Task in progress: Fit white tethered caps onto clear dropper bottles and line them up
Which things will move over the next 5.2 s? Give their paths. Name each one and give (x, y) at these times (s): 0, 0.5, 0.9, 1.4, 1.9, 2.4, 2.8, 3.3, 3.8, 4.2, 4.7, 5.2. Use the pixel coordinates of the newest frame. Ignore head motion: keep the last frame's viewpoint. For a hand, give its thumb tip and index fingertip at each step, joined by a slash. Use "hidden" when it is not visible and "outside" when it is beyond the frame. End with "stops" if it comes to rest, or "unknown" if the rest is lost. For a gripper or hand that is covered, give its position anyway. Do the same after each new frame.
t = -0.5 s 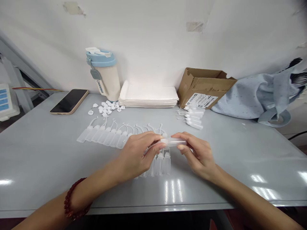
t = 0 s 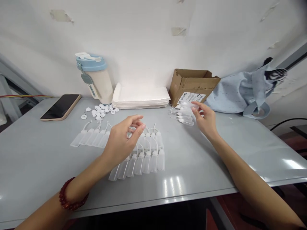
clear dropper bottle: (162, 162) (162, 162) (162, 162) (162, 162) (162, 162) (161, 161) (164, 161) (166, 144) (162, 146) (162, 145) (162, 144) (166, 142)
white tethered cap: hidden hidden hidden hidden hidden hidden (113, 113) (148, 127) (155, 132) (154, 133) (155, 134) (156, 136)
left hand: (144, 126)/(143, 118) (120, 109)/(121, 108) (106, 111)/(108, 110) (113, 113)/(113, 114) (112, 115)/(113, 114) (112, 116)/(115, 112) (116, 114)/(118, 110) (150, 127)/(150, 121) (156, 134)/(155, 130) (154, 131)/(153, 130) (153, 133)/(152, 132) (154, 137)/(153, 135)
right hand: (192, 108)/(189, 103) (197, 104)/(192, 99) (177, 122)/(174, 120) (167, 146)/(164, 150) (160, 168)/(166, 156) (160, 171)/(165, 156) (164, 170)/(163, 150) (166, 151)/(165, 133) (164, 155)/(157, 135) (164, 154)/(155, 134) (165, 150)/(155, 148) (166, 147)/(161, 136)

